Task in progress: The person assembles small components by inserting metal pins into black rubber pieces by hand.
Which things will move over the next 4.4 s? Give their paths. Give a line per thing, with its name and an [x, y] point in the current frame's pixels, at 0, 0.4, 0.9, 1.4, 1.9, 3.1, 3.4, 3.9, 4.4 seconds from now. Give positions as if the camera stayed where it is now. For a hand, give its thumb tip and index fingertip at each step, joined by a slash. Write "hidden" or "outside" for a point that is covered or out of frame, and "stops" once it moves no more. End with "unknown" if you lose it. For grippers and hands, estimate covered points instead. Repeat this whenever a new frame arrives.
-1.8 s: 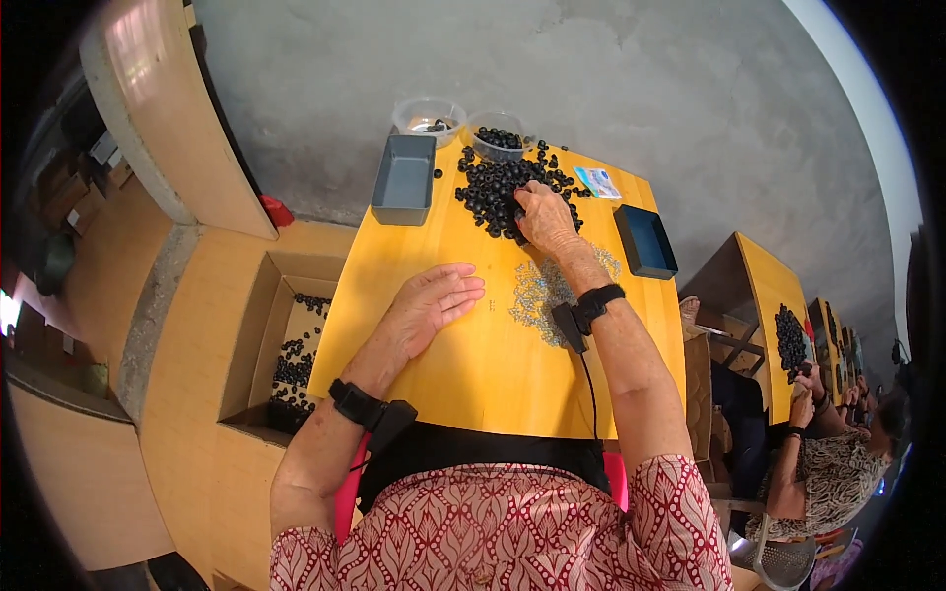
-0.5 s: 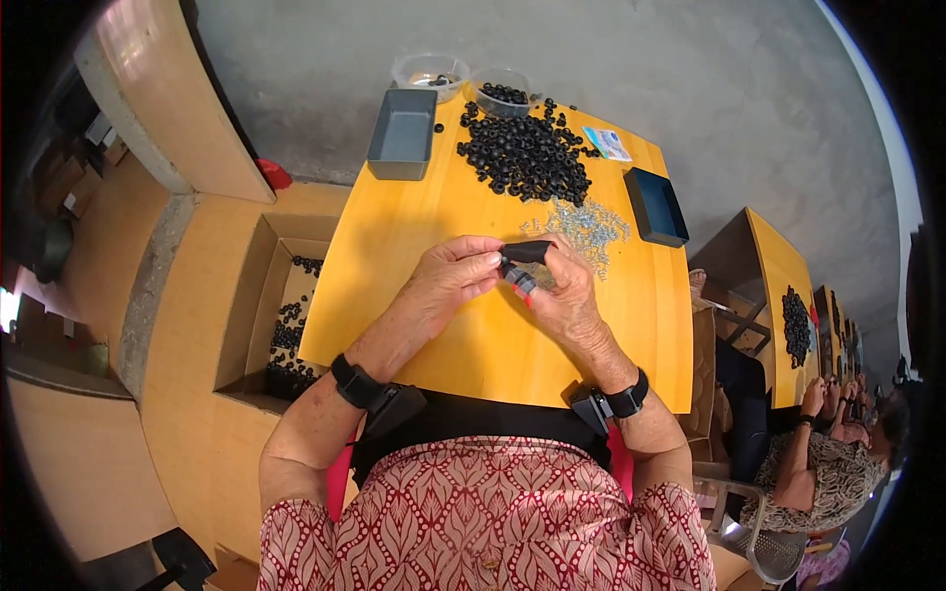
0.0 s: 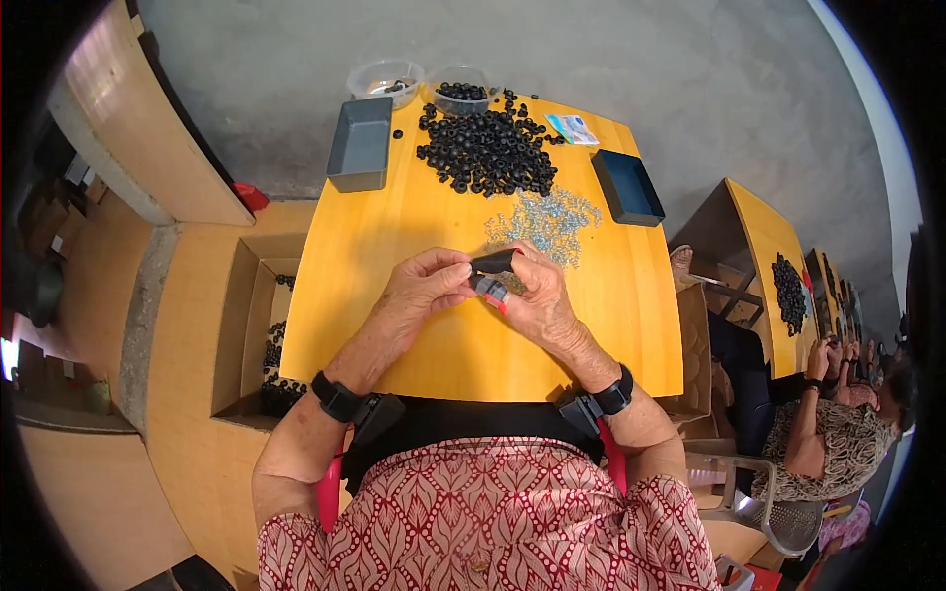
black rubber piece: [471, 273] [472, 276] [470, 276] [440, 251] [418, 237] [429, 240] [446, 250] [476, 268] [489, 279]
small metal pin: [461, 265] [461, 265] [461, 265] [461, 265] [461, 265] [464, 260] [465, 259] [492, 266] hidden
left hand: [463, 265]/[467, 263] [466, 268]/[469, 272] [465, 268]/[473, 275] [430, 242]/[445, 242] [410, 233]/[423, 234] [422, 239]/[430, 232] [439, 250]/[444, 239] [473, 276]/[478, 257] [485, 288]/[492, 269]
right hand: [484, 287]/[488, 268] [480, 288]/[485, 271] [481, 291]/[487, 271] [599, 184]/[597, 165] [527, 234]/[522, 211] [482, 274]/[468, 259] [487, 273]/[484, 264] [506, 277]/[507, 254] [511, 295]/[511, 274]

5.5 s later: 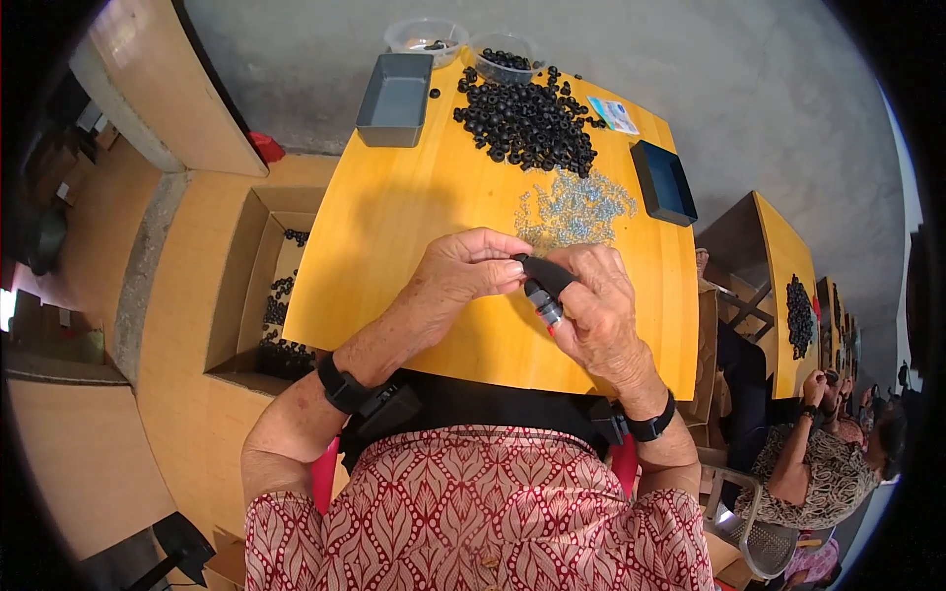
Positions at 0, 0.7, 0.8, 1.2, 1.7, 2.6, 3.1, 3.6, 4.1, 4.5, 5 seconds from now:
black rubber piece: [520, 262] [492, 223] [493, 222] [490, 216] [483, 209] [539, 244] [545, 251] [542, 253] [534, 255] stops
black rubber piece: hidden hidden hidden hidden [507, 163] [551, 264] [561, 262] [566, 268] [548, 271] stops
left hand: [515, 266]/[523, 250] [486, 227]/[493, 213] [487, 226]/[494, 211] [484, 219]/[491, 206] [478, 213]/[484, 199] [537, 251]/[535, 230] [539, 259]/[540, 241] [541, 264]/[543, 243] [533, 263]/[536, 245] stops
right hand: [550, 292]/[545, 269] [513, 145]/[514, 134] [504, 149]/[503, 134] [504, 155]/[497, 138] [524, 189]/[519, 160] [555, 278]/[566, 255] [569, 276]/[581, 258] [571, 282]/[583, 265] [561, 287]/[572, 276] [557, 287]/[570, 271] [557, 289]/[566, 268]

